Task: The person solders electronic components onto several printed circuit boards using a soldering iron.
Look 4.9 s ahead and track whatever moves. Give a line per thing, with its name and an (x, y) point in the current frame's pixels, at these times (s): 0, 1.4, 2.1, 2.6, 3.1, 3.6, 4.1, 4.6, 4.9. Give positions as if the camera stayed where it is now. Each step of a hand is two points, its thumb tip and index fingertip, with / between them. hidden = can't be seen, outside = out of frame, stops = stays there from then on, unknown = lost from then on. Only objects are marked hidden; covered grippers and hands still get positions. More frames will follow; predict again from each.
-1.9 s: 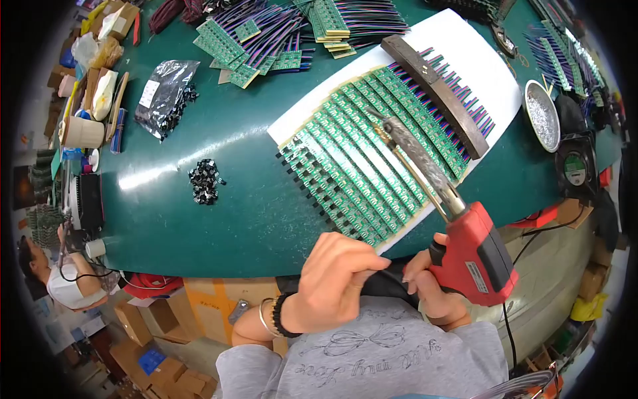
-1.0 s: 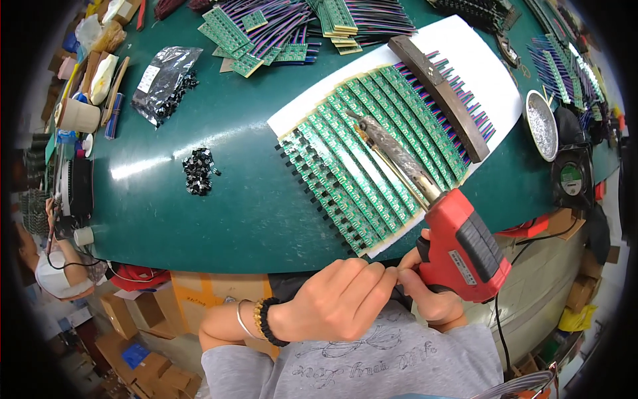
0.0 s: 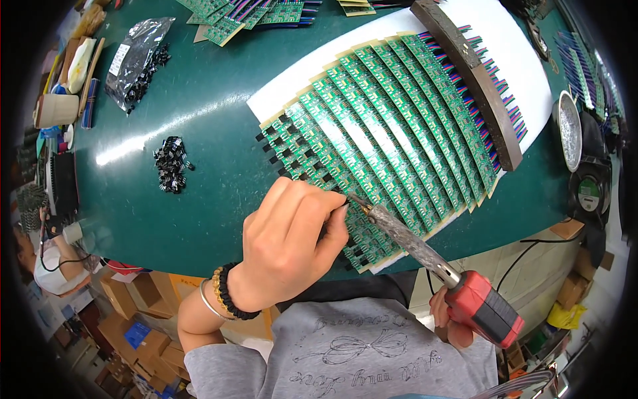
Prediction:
red soldering gun: (464, 289) (478, 297) (496, 268) (482, 240) (474, 232) (452, 244) (500, 287) (467, 282) (468, 291)
small black electronic component: hidden hidden (194, 161) (412, 303) (415, 303) (408, 309) (351, 209) stops
left hand: (332, 208)/(335, 201) (333, 207)/(337, 202) (192, 170)/(186, 163) (385, 307)/(407, 304) (390, 306)/(406, 301) (373, 320)/(394, 305) (338, 212)/(342, 208) stops
right hand: (440, 352)/(443, 301) (450, 357)/(445, 324) (486, 337)/(463, 256) (405, 302)/(430, 251) (415, 296)/(440, 256) (414, 302)/(421, 269) (468, 361)/(468, 278) (450, 348)/(448, 294) (436, 345)/(447, 299)

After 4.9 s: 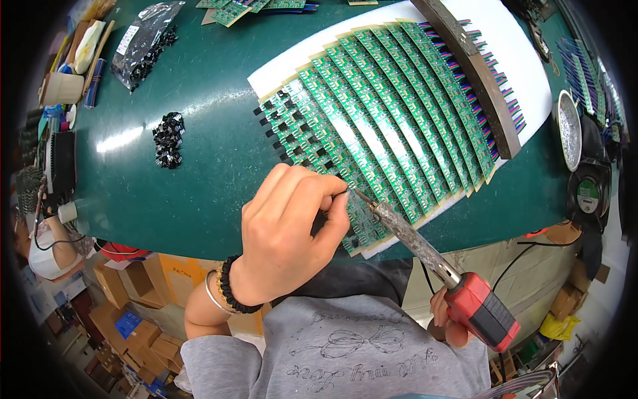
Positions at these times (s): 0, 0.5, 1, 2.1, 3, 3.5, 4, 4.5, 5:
red soldering gun: (464, 289) (464, 288) (471, 290) (469, 286) (481, 281) (494, 256) stops
small black electronic component: hidden hidden hidden hidden hidden hidden hidden (202, 148) (244, 199)
right hand: (429, 344)/(442, 297) (426, 348)/(442, 300) (437, 348)/(438, 310) (437, 351)/(439, 300) (460, 356)/(448, 280) (478, 327)/(468, 250) (472, 322)/(458, 250) (474, 323)/(461, 252) (466, 327)/(460, 245)

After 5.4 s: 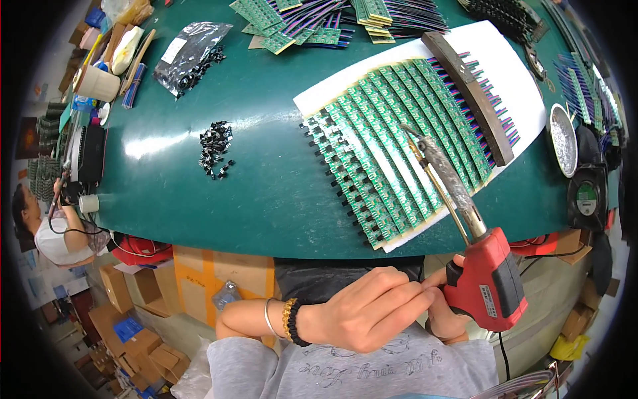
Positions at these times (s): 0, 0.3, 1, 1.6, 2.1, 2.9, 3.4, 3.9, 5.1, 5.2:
red soldering gun: (484, 247) (485, 244) (475, 308) (475, 307) (475, 305) (503, 272) (498, 251) (494, 252) (478, 241) (479, 244)
small black electronic component: (435, 290) (423, 288) (374, 205) (377, 203) hidden hidden hidden hidden hidden hidden
small black electronic component: hidden hidden hidden hidden hidden hidden (237, 153) (283, 178) (417, 290) (410, 280)
left hand: (402, 312)/(424, 284) (380, 310)/(414, 281) (363, 210)/(370, 203) (361, 208)/(365, 203) unknown
right hand: (422, 296)/(444, 255) (423, 291)/(443, 253) (469, 352)/(449, 320) (472, 346)/(447, 329) (449, 360)/(456, 313) (492, 341)/(475, 273) (488, 315)/(469, 255) (480, 314)/(463, 255) (427, 289)/(452, 244) (430, 291)/(453, 248)

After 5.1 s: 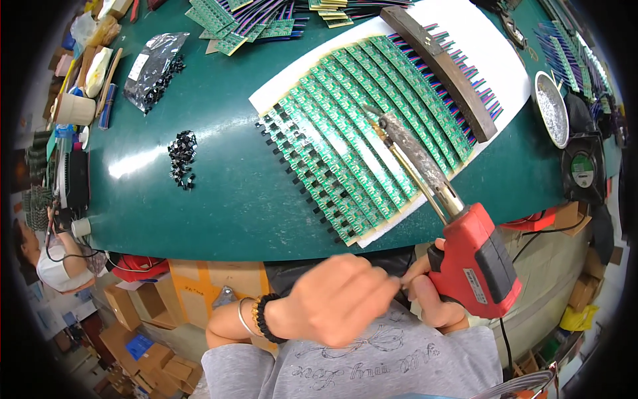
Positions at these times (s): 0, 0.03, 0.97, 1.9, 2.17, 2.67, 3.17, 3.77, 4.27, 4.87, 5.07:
red soldering gun: (467, 225) (468, 228) (468, 294) (479, 298) (483, 282) (494, 248) (487, 254) (478, 233) (475, 217) (487, 254) (497, 294)
small black electronic component: (402, 284) (393, 275) (355, 206) (350, 204) (348, 204) hidden hidden hidden hidden hidden hidden
small black electronic component: hidden hidden hidden hidden hidden (196, 183) (196, 185) (415, 292) (411, 283) (358, 233) (357, 215)
left hand: (375, 295)/(387, 281) (369, 282)/(379, 269) (341, 213)/(345, 207) unknown
right hand: (416, 280)/(439, 231) (419, 282)/(440, 235) (449, 355)/(451, 304) (457, 357)/(453, 325) (478, 354)/(458, 287) (490, 315)/(469, 247) (482, 321)/(455, 253) (412, 291)/(416, 279) (403, 294)/(417, 257) (435, 307)/(454, 258) (461, 347)/(458, 276)

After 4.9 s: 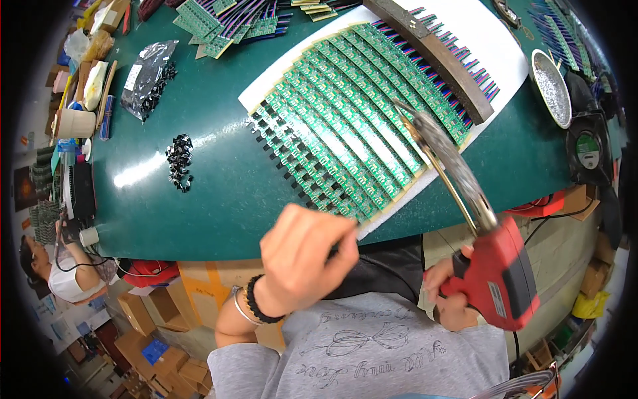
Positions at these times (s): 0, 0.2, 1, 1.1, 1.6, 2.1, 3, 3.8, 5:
red soldering gun: (493, 242) (506, 285) (481, 296) (487, 293) (477, 297) (494, 274) (488, 234) (483, 231) (447, 203)
small black electronic component: (357, 224) (355, 206) (357, 207) (359, 205) (359, 206) (356, 202) hidden hidden hidden
small black electronic component: hidden hidden hidden hidden hidden hidden hidden (192, 171) (396, 280)
left hand: (350, 230)/(355, 224) (343, 213)/(346, 207) (346, 213)/(349, 207) (346, 214)/(348, 208) (346, 215)/(348, 209) (344, 211)/(346, 206) (197, 175)/(195, 171) (192, 181)/(188, 179) (370, 290)/(382, 272)
right hand: (442, 299)/(459, 247) (470, 341)/(465, 266) (460, 359)/(453, 310) (464, 354)/(458, 302) (469, 353)/(459, 302) (488, 348)/(460, 294) (488, 304)/(457, 241) (456, 293)/(445, 234) (393, 274)/(411, 218)

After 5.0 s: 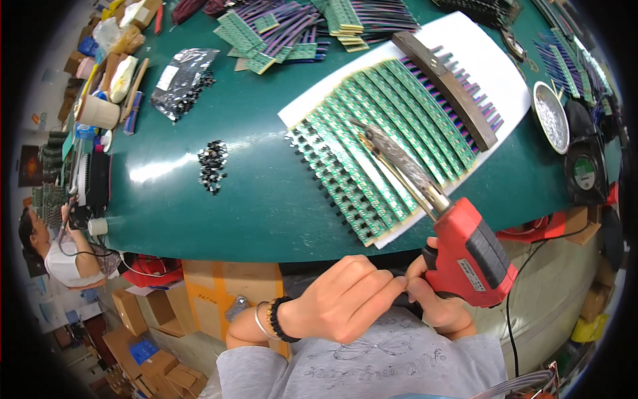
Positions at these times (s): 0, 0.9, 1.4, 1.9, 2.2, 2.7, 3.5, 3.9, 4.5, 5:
red soldering gun: (454, 219) (485, 312) (478, 311) (478, 307) (481, 312) (525, 297) (540, 222) (518, 220) (455, 196) (445, 186)
small black electronic component: (407, 286) (382, 230) (382, 228) (381, 229) (381, 230) hidden hidden hidden hidden hidden
left hand: (383, 295)/(396, 277) (369, 237)/(373, 228) (368, 235)/(373, 229) unknown
right hand: (404, 283)/(422, 231) (474, 364)/(461, 313) (464, 361)/(462, 322) (460, 358)/(465, 309) (466, 361)/(468, 317) (500, 341)/(504, 292) (529, 281)/(517, 220) (500, 286)/(490, 223) (414, 280)/(426, 217) (413, 279)/(426, 208)

